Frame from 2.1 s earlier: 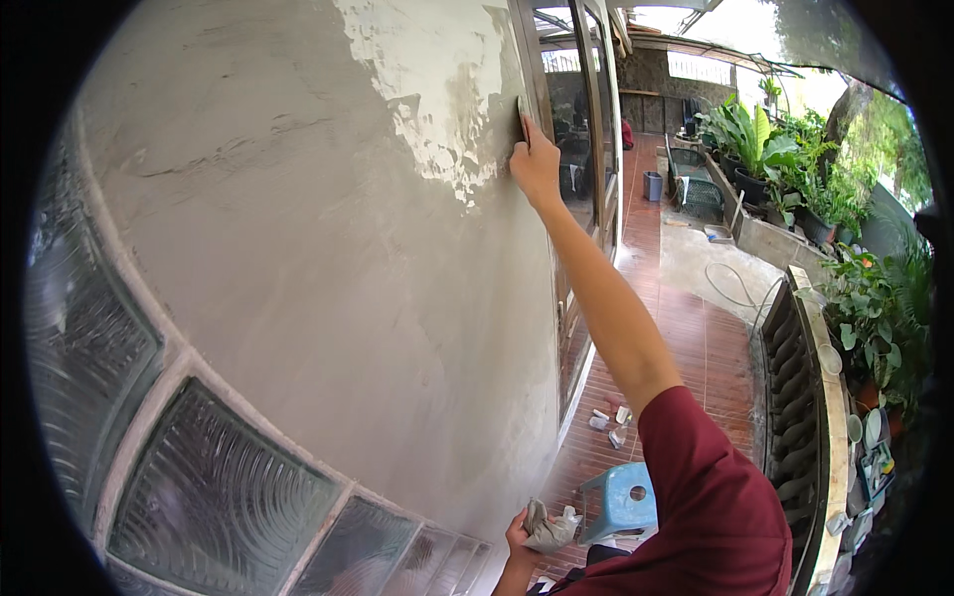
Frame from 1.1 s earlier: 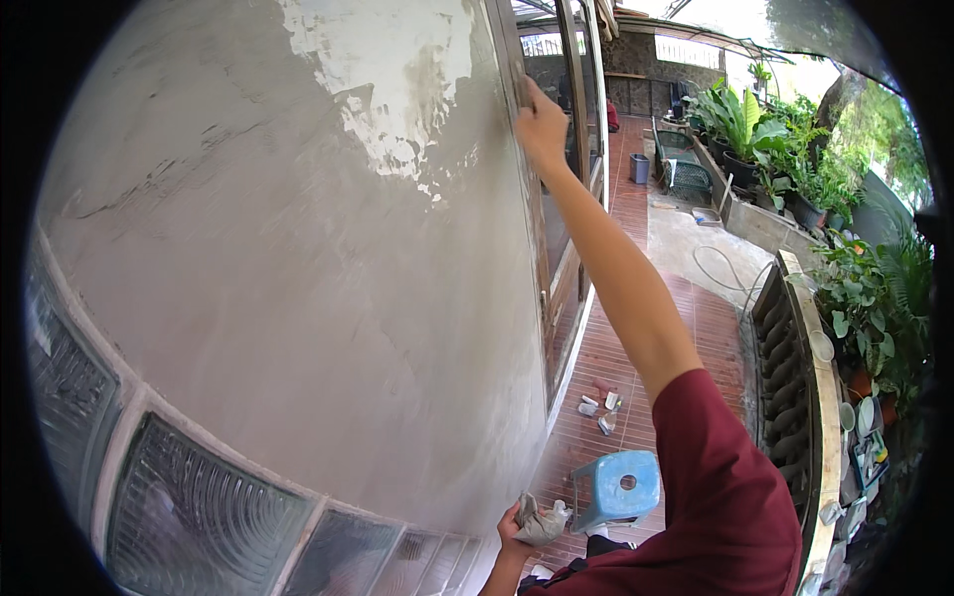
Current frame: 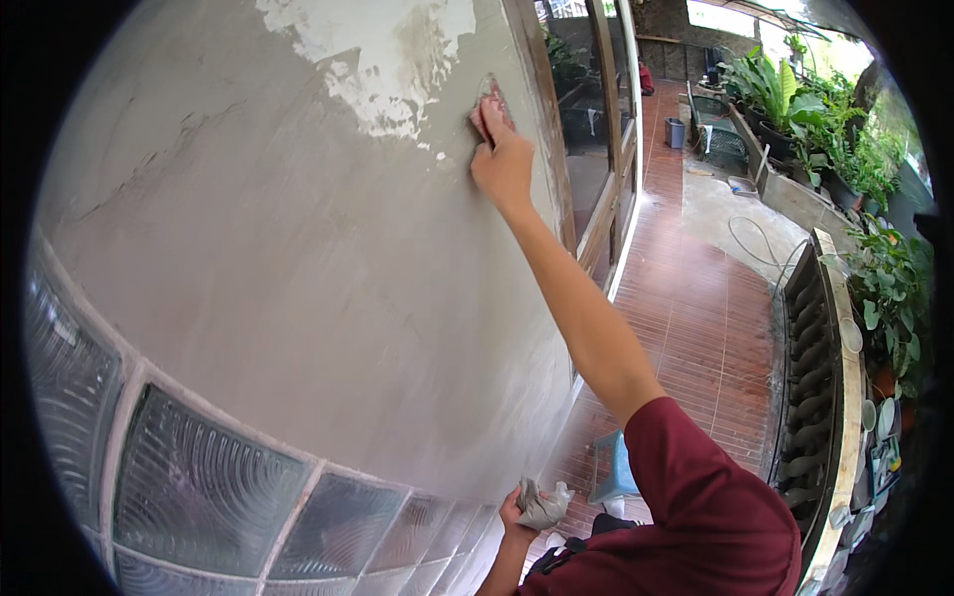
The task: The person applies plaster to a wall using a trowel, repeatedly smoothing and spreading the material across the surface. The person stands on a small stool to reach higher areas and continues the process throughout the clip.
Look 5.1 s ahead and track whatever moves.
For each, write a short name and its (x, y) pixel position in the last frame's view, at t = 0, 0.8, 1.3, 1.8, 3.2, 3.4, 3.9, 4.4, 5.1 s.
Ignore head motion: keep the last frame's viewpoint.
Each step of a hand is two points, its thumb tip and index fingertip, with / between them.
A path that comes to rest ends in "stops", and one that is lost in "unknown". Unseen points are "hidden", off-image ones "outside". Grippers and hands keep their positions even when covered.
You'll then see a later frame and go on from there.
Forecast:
red plastic plaster spreader: (493, 110) (499, 106) (411, 230) (406, 191) (498, 63) (461, 139) (499, 329) (516, 100) (555, 412)
gray bag of plaster: (543, 505) (556, 530) (550, 546) (547, 565) (538, 572) (531, 568) (536, 544) (541, 558) (540, 533)
left hand: (514, 487)/(529, 485) (522, 529)/(537, 518) (514, 553)/(528, 539) (512, 571)/(521, 558) (500, 584)/(508, 571) (495, 576)/(503, 563) (496, 553)/(505, 540) (506, 569)/(515, 556) (497, 533)/(513, 512)
right hand: (487, 150)/(486, 103) (484, 138)/(491, 96) (426, 278)/(413, 214) (413, 246)/(387, 192) (498, 96)/(497, 51) (454, 182)/(450, 129) (510, 343)/(492, 294) (518, 136)/(521, 97) (574, 433)/(556, 422)

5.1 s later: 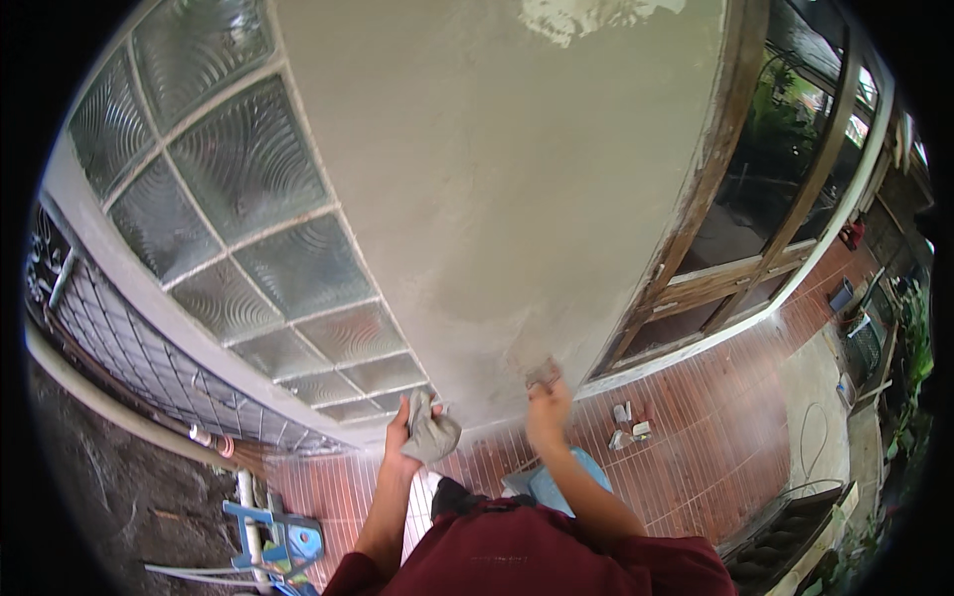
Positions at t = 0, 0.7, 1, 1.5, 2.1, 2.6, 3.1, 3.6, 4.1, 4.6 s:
red plastic plaster spreader: (534, 358) (520, 391) (527, 396) (530, 405) (525, 405) (525, 402) (531, 404) (526, 401) (486, 414) (453, 432)
gray bag of plaster: (429, 431) (441, 395) (443, 389) (460, 398) (458, 406) (448, 417) (444, 406) (474, 465) (443, 469) (405, 478)
left hand: (403, 396)/(431, 396) (476, 372)/(465, 376) (484, 368)/(470, 369) (503, 384)/(483, 378) (502, 387)/(482, 380) (490, 398)/(474, 386) (486, 370)/(467, 366) (504, 436)/(502, 428) (467, 439)/(463, 441) (433, 453)/(430, 452)
right hand: (530, 388)/(527, 367) (544, 402)/(540, 392) (550, 408)/(545, 396) (552, 421)/(545, 400) (548, 419)/(541, 401) (548, 417)/(539, 401) (560, 419)/(552, 402) (536, 420)/(537, 398) (532, 408)/(540, 384) (480, 427)/(464, 394)

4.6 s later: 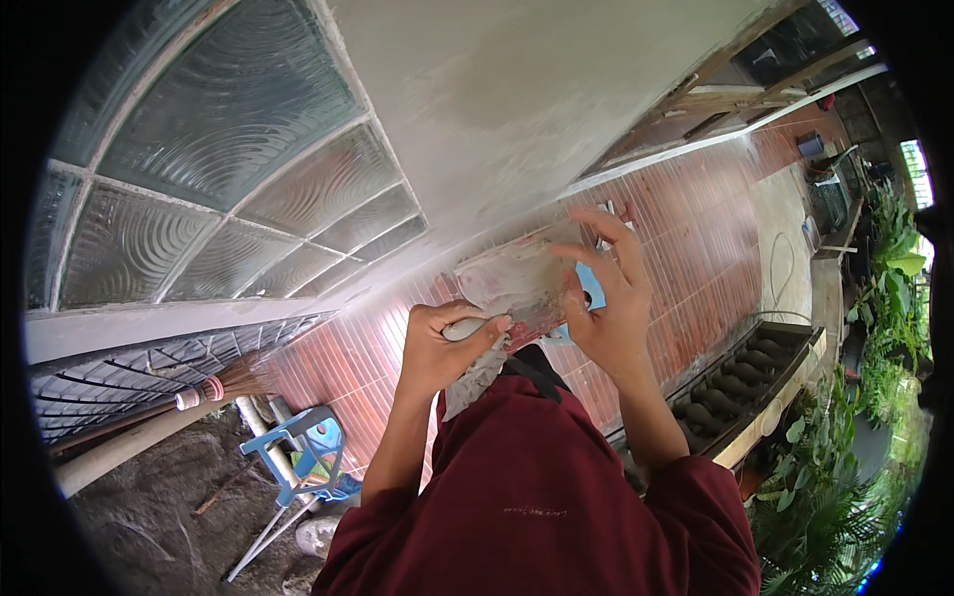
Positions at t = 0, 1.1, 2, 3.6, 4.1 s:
red plastic plaster spreader: (519, 288) (491, 333) (513, 337) (635, 376) (647, 387)
gray bag of plaster: (474, 370) (435, 406) (452, 405) (561, 409) (569, 423)
left hand: (501, 324)/(494, 323) (467, 365)/(462, 362) (487, 368)/(482, 368) (603, 388)/(594, 383) (616, 402)/(607, 394)
right hand: (573, 279)/(553, 240) (535, 319)/(521, 303) (584, 344)/(572, 308) (645, 499)/(658, 497) (678, 462)/(688, 453)

